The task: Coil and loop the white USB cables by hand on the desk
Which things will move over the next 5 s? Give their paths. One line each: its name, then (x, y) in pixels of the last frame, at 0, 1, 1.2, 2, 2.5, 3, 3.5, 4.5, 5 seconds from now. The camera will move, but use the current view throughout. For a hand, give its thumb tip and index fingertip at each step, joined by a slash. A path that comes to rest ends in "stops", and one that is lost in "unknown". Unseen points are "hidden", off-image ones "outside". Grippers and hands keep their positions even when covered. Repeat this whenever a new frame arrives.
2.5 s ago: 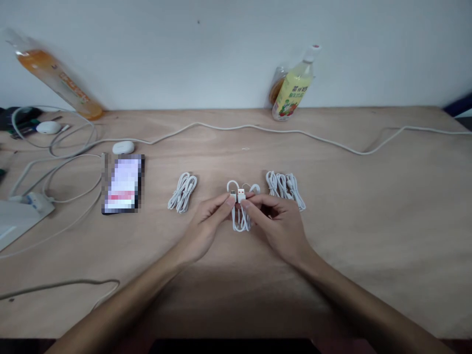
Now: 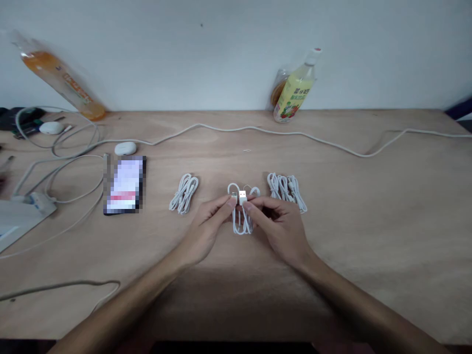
left hand: (240, 196)/(257, 198) (242, 198)/(258, 200) (241, 197)/(258, 201) (240, 196)/(258, 202) (241, 195)/(259, 200) (243, 197)/(259, 201) (242, 195)/(259, 201) (242, 196)/(258, 200) (245, 200)/(257, 208)

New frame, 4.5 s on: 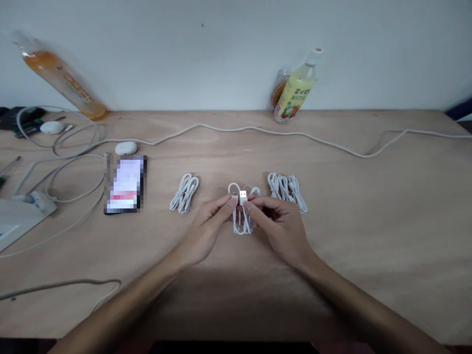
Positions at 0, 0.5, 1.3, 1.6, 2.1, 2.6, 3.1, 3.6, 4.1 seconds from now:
white USB cable: (243, 211) (243, 212) (243, 211) (243, 211) (243, 211) (242, 211) (241, 209) (242, 200) (242, 200)
left hand: (243, 196)/(259, 200) (245, 200)/(258, 208) (241, 197)/(258, 202) (241, 197)/(259, 198) (243, 198)/(258, 204) (241, 196)/(259, 201) (231, 189)/(237, 204) (245, 200)/(213, 202) (242, 195)/(248, 180)
right hand: (243, 204)/(242, 218) (244, 204)/(241, 217) (244, 204)/(243, 218) (244, 204)/(242, 217) (244, 205)/(244, 218) (244, 205)/(244, 218) (247, 204)/(244, 213) (263, 188)/(258, 197) (259, 188)/(271, 203)

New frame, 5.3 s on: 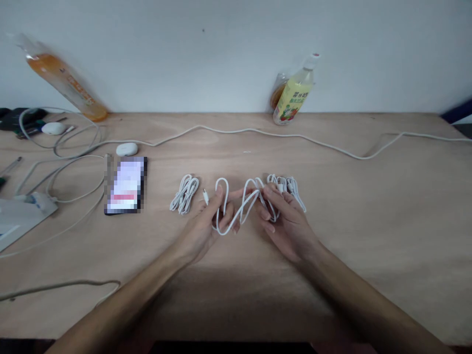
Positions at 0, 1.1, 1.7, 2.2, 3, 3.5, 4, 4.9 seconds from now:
left hand: (234, 185)/(253, 198) (257, 218)/(252, 181) (251, 207)/(256, 199) (251, 206)/(261, 200) (253, 210)/(264, 210) (258, 216)/(266, 217) (260, 219)/(267, 220) (257, 210)/(270, 210)
right hand: (261, 188)/(271, 201) (260, 184)/(277, 200) (257, 186)/(269, 191) (256, 185)/(257, 187) (252, 187)/(259, 190) (252, 187)/(264, 192) (249, 191)/(260, 194) (249, 190)/(254, 194)

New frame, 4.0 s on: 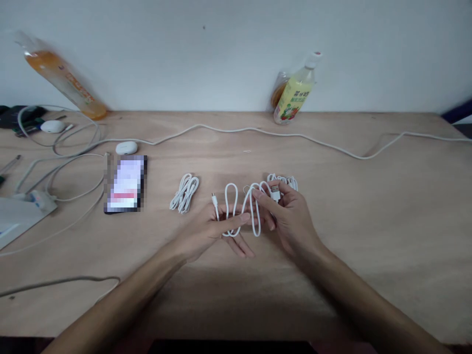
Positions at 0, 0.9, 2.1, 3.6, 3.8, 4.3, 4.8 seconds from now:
white USB cable: (249, 207) (248, 205) (246, 207) (243, 199) stops
left hand: (260, 218)/(267, 219) (257, 209)/(270, 209) (259, 217)/(262, 216) (250, 206)/(256, 198) (249, 202)/(254, 198) (244, 199)/(250, 195) (244, 197)/(251, 192)
right hand: (250, 190)/(260, 193) (250, 189)/(254, 193) (246, 192)/(249, 194) (253, 187)/(247, 198) (254, 186)/(253, 204) (258, 181)/(251, 202) (255, 183)/(256, 203)

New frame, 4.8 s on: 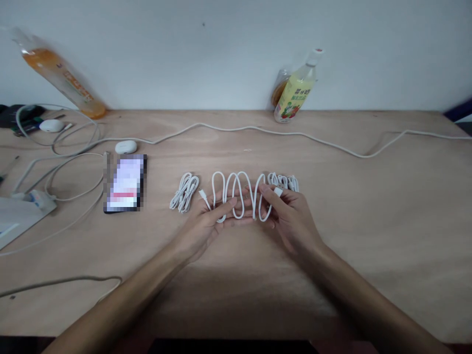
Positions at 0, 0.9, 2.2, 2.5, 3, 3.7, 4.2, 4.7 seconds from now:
left hand: (245, 197)/(251, 192) (237, 197)/(254, 189) (233, 188)/(250, 186) (227, 192)/(247, 178) (227, 220)/(254, 176) (227, 218)/(256, 181) (243, 198)/(253, 192) (251, 206)/(260, 194)
right hand: (255, 182)/(256, 202) (260, 179)/(256, 192) (265, 176)/(257, 190) (263, 177)/(256, 189) (263, 179)/(257, 193) (265, 177)/(257, 188) (263, 178)/(255, 192) (261, 179)/(255, 193)

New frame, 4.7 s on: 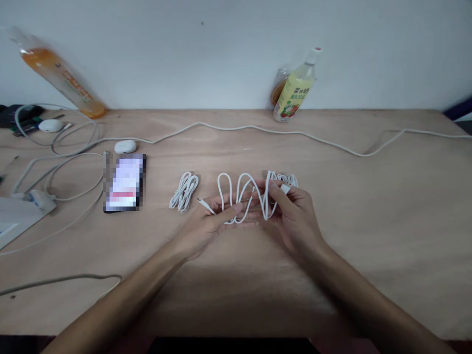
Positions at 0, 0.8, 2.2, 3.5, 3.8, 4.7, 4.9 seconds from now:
left hand: (250, 205)/(259, 193) (247, 204)/(256, 191) (250, 205)/(259, 190) (251, 207)/(260, 194) (252, 207)/(260, 194) (243, 208)/(256, 205) (242, 208)/(255, 206)
right hand: (260, 178)/(254, 192) (261, 178)/(254, 191) (261, 179)/(251, 187) (258, 179)/(251, 191) (262, 178)/(255, 191) (275, 170)/(261, 181) (270, 173)/(258, 183)

